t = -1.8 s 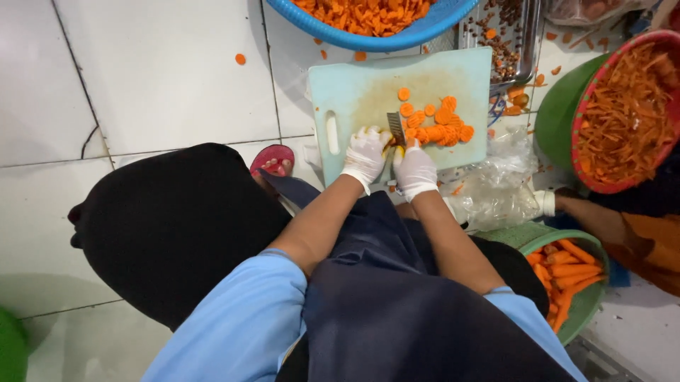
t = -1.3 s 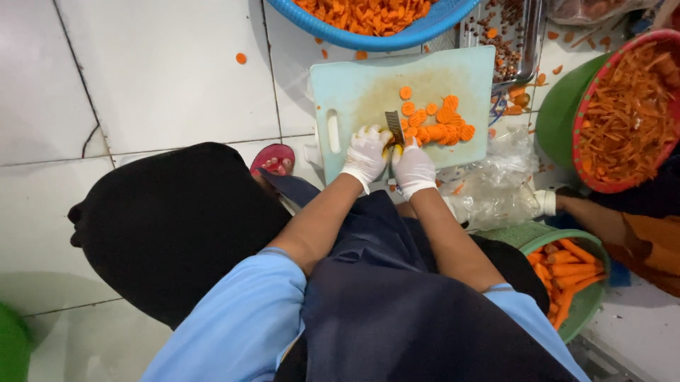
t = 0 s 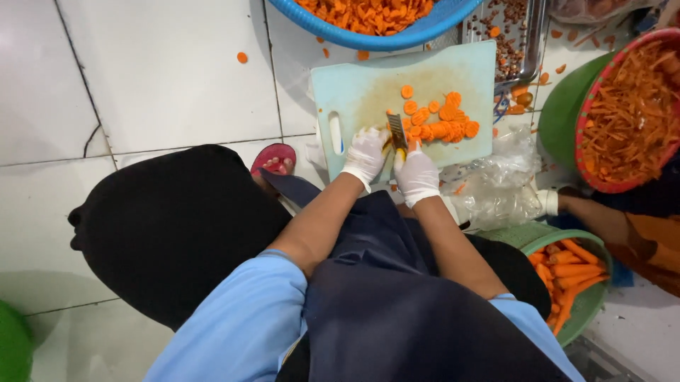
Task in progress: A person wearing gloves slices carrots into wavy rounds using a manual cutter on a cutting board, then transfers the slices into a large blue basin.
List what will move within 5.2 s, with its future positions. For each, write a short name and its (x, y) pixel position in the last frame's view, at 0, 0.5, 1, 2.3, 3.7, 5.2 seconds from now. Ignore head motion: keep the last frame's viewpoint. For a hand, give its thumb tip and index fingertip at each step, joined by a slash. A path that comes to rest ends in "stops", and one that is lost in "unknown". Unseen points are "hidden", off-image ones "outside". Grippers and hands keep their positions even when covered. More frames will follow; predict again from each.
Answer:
crinkle cutter: (397, 131) (398, 130) (397, 128) (391, 127) (391, 127) (442, 161)
left hand: (392, 143)/(390, 137) (388, 141)/(387, 138) (388, 142)/(387, 136) (386, 140)/(383, 137) (390, 145)/(383, 137) (580, 177)/(604, 125)
right hand: (398, 150)/(409, 156) (399, 150)/(411, 149) (398, 147)/(409, 148) (392, 146)/(404, 147) (386, 146)/(397, 153) (432, 175)/(432, 172)

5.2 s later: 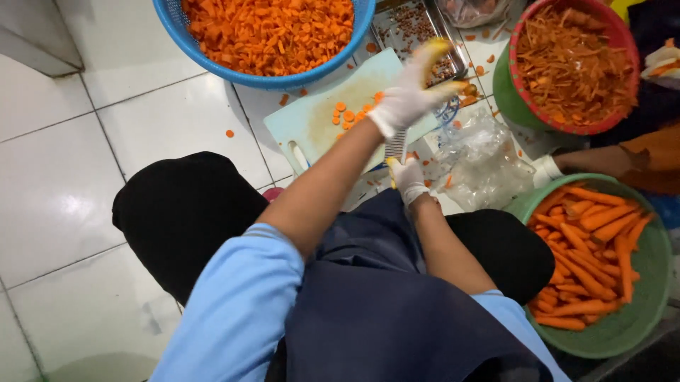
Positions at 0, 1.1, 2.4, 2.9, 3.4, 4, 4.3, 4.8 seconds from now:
crinkle cutter: (395, 146) (434, 169) (476, 139) (442, 131) (477, 94) (485, 120) (484, 120) (446, 115)
light blue cutting board: (353, 117) (362, 125) (387, 134) (345, 133) stops
small stack of carrot slices: hidden hidden hidden hidden (347, 144) (354, 140) (356, 141) (316, 154)
left hand: (461, 89)/(454, 44) (305, 131)/(305, 135) (317, 122)/(316, 143) (282, 126)/(273, 140) (338, 134)/(341, 126) (362, 142)/(357, 150) (356, 140)/(358, 147) (324, 163)/(317, 165)
right hand: (392, 161)/(393, 159) (434, 186)/(435, 188) (489, 123)/(467, 127) (428, 142)/(436, 144) (463, 108)/(471, 110) (479, 133)/(480, 139) (478, 132)/(479, 141) (445, 127)/(447, 135)

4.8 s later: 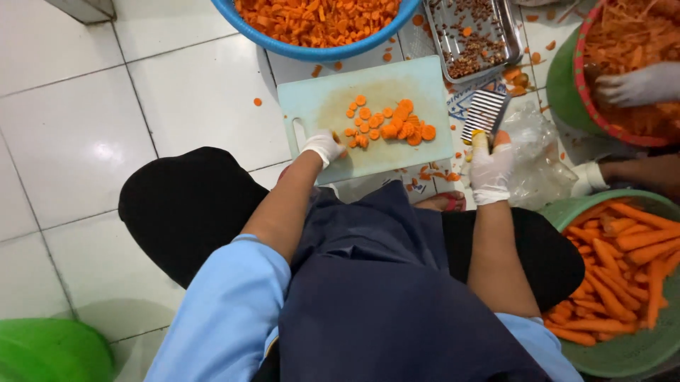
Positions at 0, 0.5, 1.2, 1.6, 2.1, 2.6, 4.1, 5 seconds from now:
crinkle cutter: (484, 117) (433, 116) (363, 140) (337, 136) (336, 138) (335, 141) (337, 138) (342, 134)
left hand: (344, 149)/(337, 150) (348, 156)/(343, 139) (337, 149)/(330, 134) (337, 146)/(331, 145) (333, 143)/(331, 145) (333, 144)/(330, 143) (331, 141)/(329, 143) (331, 138)/(330, 137)
right hand: (480, 129)/(481, 138) (431, 134)/(436, 139) (368, 154)/(380, 154) (345, 151)/(355, 147) (344, 154)/(354, 150) (342, 158)/(351, 150) (346, 153)/(355, 145) (340, 149)/(352, 150)

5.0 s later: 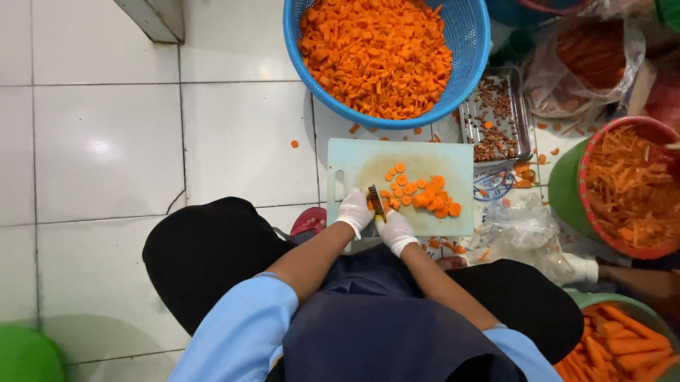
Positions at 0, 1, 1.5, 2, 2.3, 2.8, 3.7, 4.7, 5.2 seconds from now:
crinkle cutter: (376, 201) (484, 199) (488, 205) (485, 199) (483, 197) (484, 199) (482, 198) (522, 198) (530, 194)
left hand: (370, 205)/(367, 202) (373, 220)/(368, 204) (396, 226)/(395, 220) (395, 197)/(388, 200) (394, 204)/(404, 198) (397, 197)/(397, 199) (398, 197)/(395, 203) (388, 203)/(389, 199) (389, 190)/(391, 187)
right hand: (373, 215)/(382, 216) (474, 216)/(481, 220) (475, 227)/(478, 228) (473, 223)/(477, 216) (468, 220)/(474, 210) (468, 222)/(474, 214) (468, 221)/(474, 212) (506, 219)/(513, 213) (508, 216)/(516, 208)

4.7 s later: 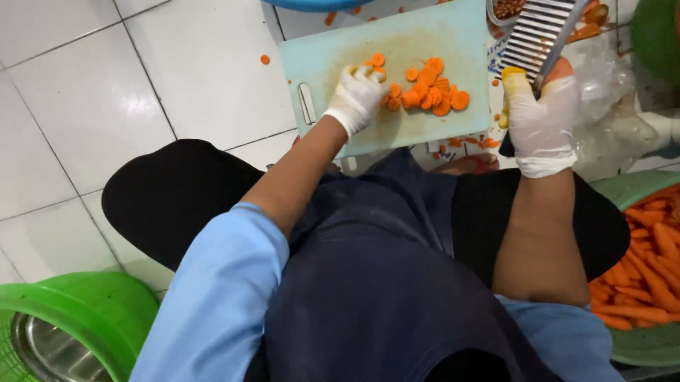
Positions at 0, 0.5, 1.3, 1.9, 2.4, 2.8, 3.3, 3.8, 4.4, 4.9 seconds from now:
crinkle cutter: (539, 38) (549, 28) (537, 43) (532, 47) (533, 46) (508, 42) (501, 66) (498, 85) (394, 109) (388, 106)
small stack of carrot slices: hidden hidden hidden hidden hidden hidden hidden (388, 123) (386, 119) (382, 110)
left hand: (379, 96)/(382, 90) (384, 80)/(386, 75) (385, 85)/(380, 85) (382, 92)/(381, 88) (379, 97)/(379, 102) (373, 93)/(372, 95) (373, 94)/(373, 95) (365, 164)/(357, 156) (383, 121)/(376, 118) (384, 113)/(379, 113)
right hand: (515, 77)/(526, 67) (515, 73)/(529, 57) (518, 70)/(522, 78) (507, 89)/(520, 73) (501, 76)/(516, 85) (476, 83)/(495, 79) (473, 97)/(491, 90) (477, 123)/(496, 115) (395, 128)/(406, 129) (392, 128)/(401, 135)

